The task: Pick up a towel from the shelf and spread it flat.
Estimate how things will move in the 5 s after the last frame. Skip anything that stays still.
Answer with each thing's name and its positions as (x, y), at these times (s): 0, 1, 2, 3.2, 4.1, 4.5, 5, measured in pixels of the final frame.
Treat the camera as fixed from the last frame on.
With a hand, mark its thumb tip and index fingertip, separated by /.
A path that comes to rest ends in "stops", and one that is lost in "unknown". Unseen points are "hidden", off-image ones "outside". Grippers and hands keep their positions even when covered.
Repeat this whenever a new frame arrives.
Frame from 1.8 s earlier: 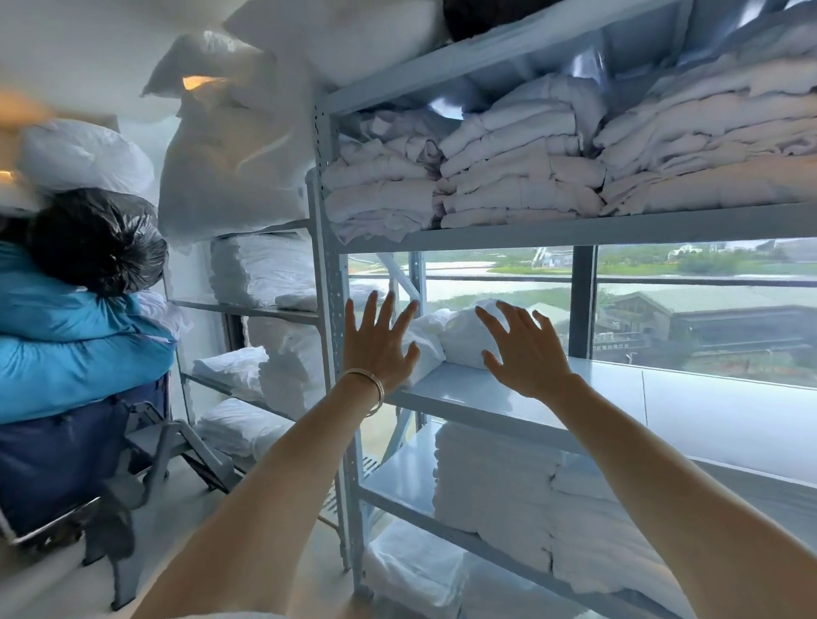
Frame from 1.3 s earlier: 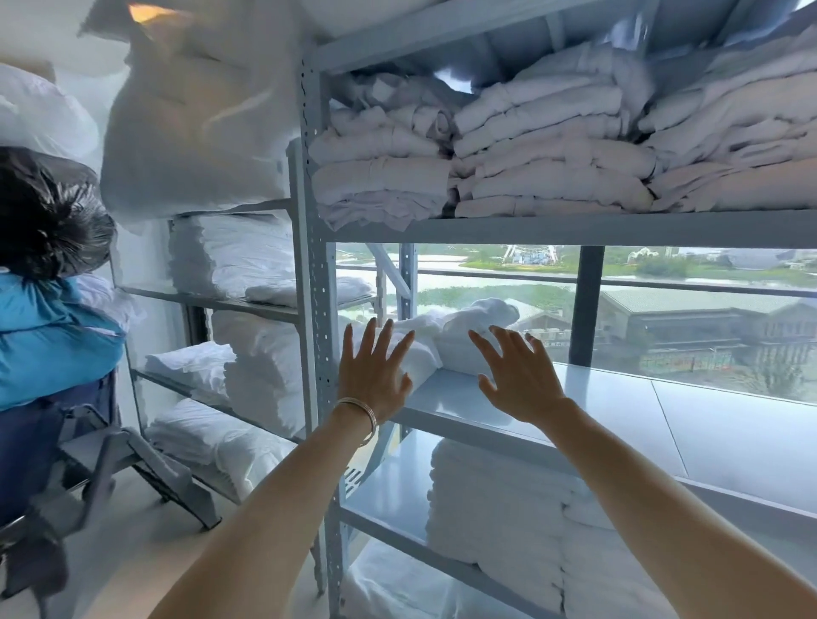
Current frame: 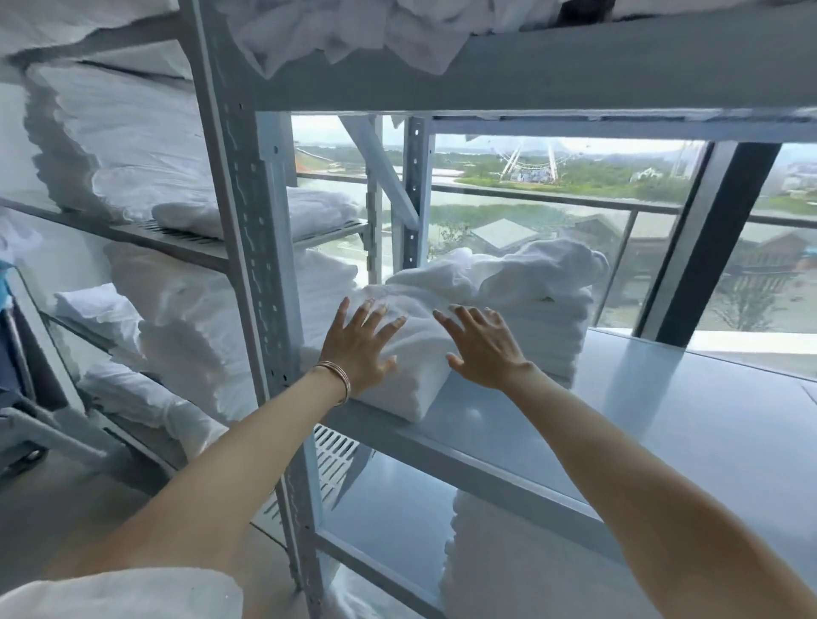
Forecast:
white towel: (398, 319) (422, 321) (809, 508) outside outside outside outside
left hand: (398, 352)/(404, 307) (447, 373)/(459, 328) outside outside outside outside outside
right hand: (449, 360)/(441, 312) (476, 350)/(471, 327) outside outside outside outside outside

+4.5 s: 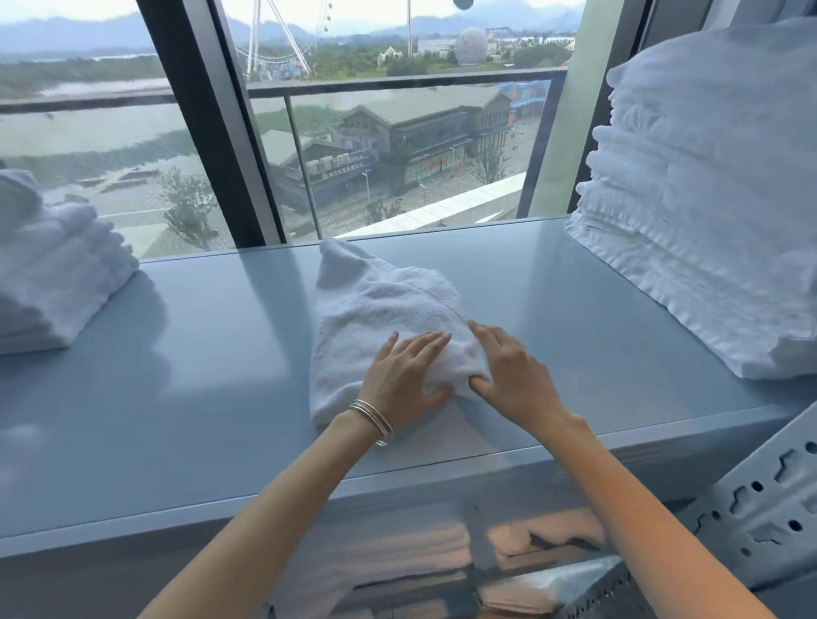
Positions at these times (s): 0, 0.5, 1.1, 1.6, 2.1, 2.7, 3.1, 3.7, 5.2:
white towel: (389, 329) (385, 326) (334, 339) (269, 367) (287, 382) (282, 386) (300, 385) (295, 394) (215, 373)
left hand: (453, 387)/(447, 338) (368, 295)/(372, 287) (136, 370)/(145, 347) (109, 402)/(132, 386) (251, 358)/(275, 335) (148, 361)/(156, 330) (220, 315)/(243, 296) (178, 295)/(182, 282) (19, 436)/(50, 437)
right hand: (473, 371)/(471, 317) (457, 347)/(455, 318) (270, 354)/(253, 327) (202, 437)/(195, 388) (286, 401)/(301, 383) (297, 392)/(317, 378) (257, 367)/(278, 345) (257, 382)/(279, 353) (225, 361)/(239, 336)

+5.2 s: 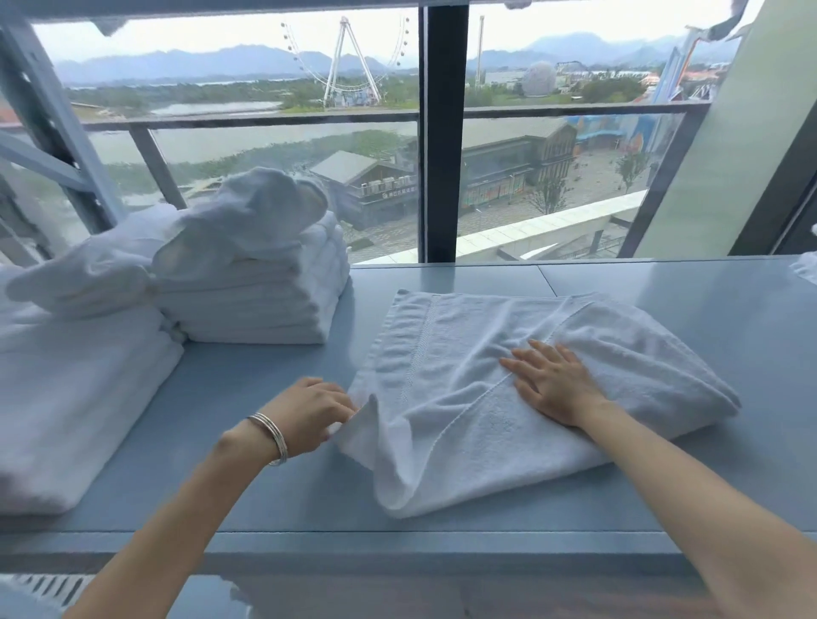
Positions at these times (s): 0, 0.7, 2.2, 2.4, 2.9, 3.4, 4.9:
white towel: (511, 389) (466, 398) (501, 399) (505, 396) (508, 397) (514, 390) (604, 394)
left hand: (335, 426)/(357, 431) (454, 382)/(450, 354) (586, 420)/(583, 376) (582, 410)/(567, 354) (579, 408)/(556, 353) (575, 404)/(565, 358) (757, 410)/(717, 379)
right hand: (520, 378)/(499, 352) (505, 384)/(501, 375) (679, 430)/(665, 390) (703, 446)/(706, 404) (633, 451)/(605, 394) (668, 413)/(655, 396) (765, 353)/(751, 356)

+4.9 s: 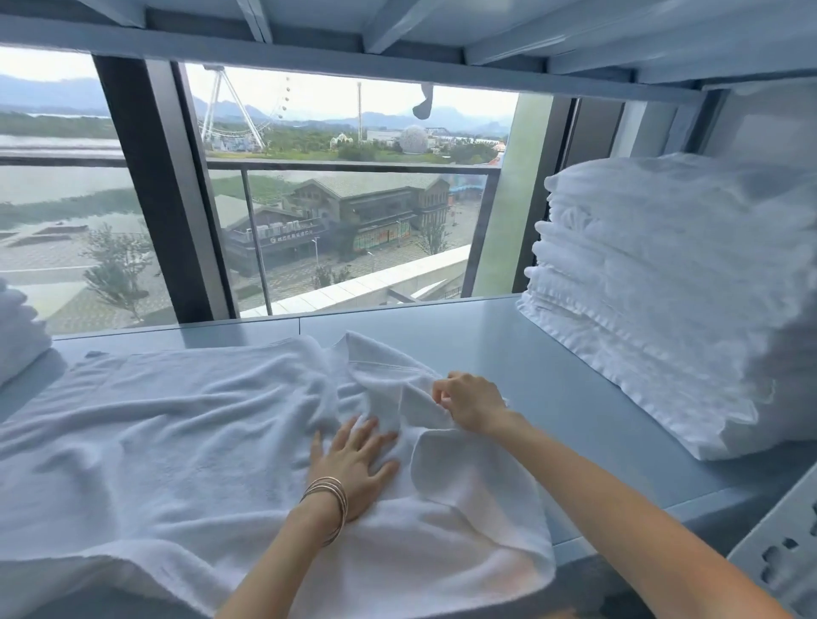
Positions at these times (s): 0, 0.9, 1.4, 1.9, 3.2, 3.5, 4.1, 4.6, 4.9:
white towel: (281, 466) (291, 461) (282, 463) (302, 440) (287, 458) (285, 456) (294, 447) (289, 455) (310, 446)
left hand: (396, 462)/(400, 427) (386, 448)/(379, 412) (377, 436)/(365, 405) (341, 418)/(331, 392) (388, 451)/(383, 446) (386, 446)/(386, 425) (365, 424)/(348, 400) (370, 444)/(373, 447) (375, 445)/(366, 423)
right hand: (441, 395)/(436, 398) (424, 407)/(425, 401) (425, 420)/(451, 439) (545, 432)/(554, 438) (468, 373)/(461, 367) (467, 372)/(483, 361) (458, 421)/(451, 409) (482, 406)/(484, 384) (441, 421)/(437, 401)

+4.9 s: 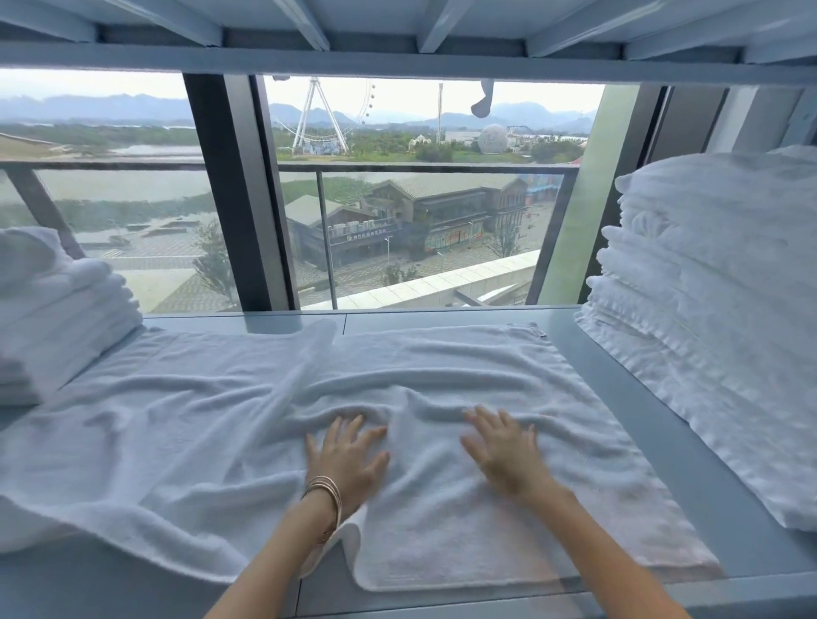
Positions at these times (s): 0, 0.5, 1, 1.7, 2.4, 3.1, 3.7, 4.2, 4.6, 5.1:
white towel: (332, 440) (341, 453) (361, 429) (339, 432) (250, 446) (308, 450) (317, 453) (294, 455) (293, 452) (281, 467)
left hand: (393, 449)/(390, 425) (326, 433)/(317, 406) (284, 447)/(275, 430) (257, 437)/(261, 407) (142, 477)/(177, 428) (216, 492)/(231, 440) (230, 496)/(243, 443) (224, 547)/(228, 510) (314, 611)/(269, 571) (184, 546)/(185, 536)
right hand: (465, 434)/(466, 411) (481, 420)/(473, 404) (427, 427)/(425, 403) (396, 463)/(392, 450) (286, 471)/(300, 443) (376, 472)/(391, 435) (378, 467)/(391, 436) (350, 448)/(332, 432) (346, 415)/(315, 419) (292, 435)/(294, 428)

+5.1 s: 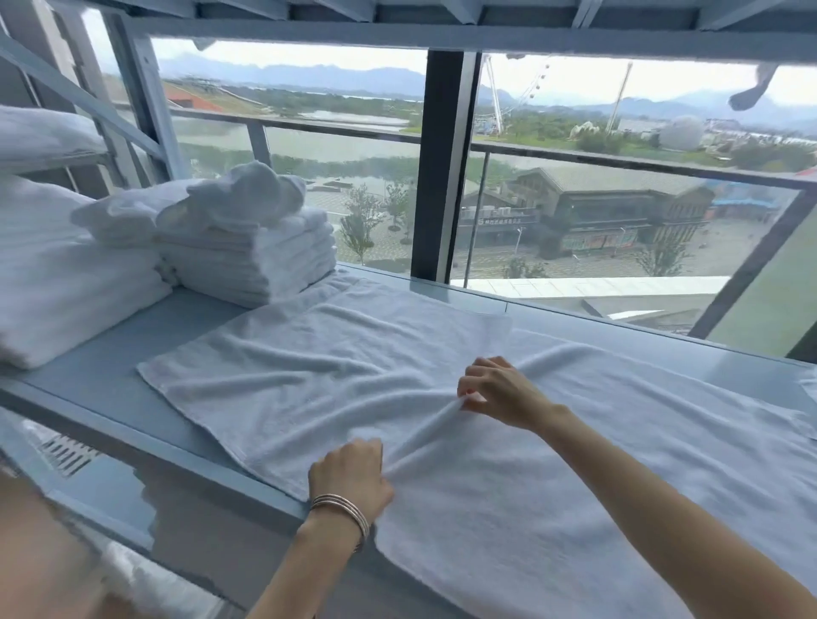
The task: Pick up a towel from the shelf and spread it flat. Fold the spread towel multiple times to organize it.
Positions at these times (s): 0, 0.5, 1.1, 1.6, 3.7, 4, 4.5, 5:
white towel: (447, 428) (438, 418) (442, 412) (446, 385) (384, 377) (347, 382) (371, 402) (426, 417)
left hand: (377, 464)/(376, 457) (378, 447)/(382, 426) (305, 293)/(297, 294) (356, 259)/(335, 255) (223, 373)/(263, 368) (303, 433)/(339, 418) (332, 441)/(346, 390) (359, 372)/(379, 365)
right hand: (460, 403)/(463, 398) (482, 380)/(469, 381) (493, 298)/(510, 311) (527, 249)/(550, 257) (461, 493)/(443, 465) (353, 496)/(362, 473) (431, 433)/(442, 418) (509, 513)/(483, 495)

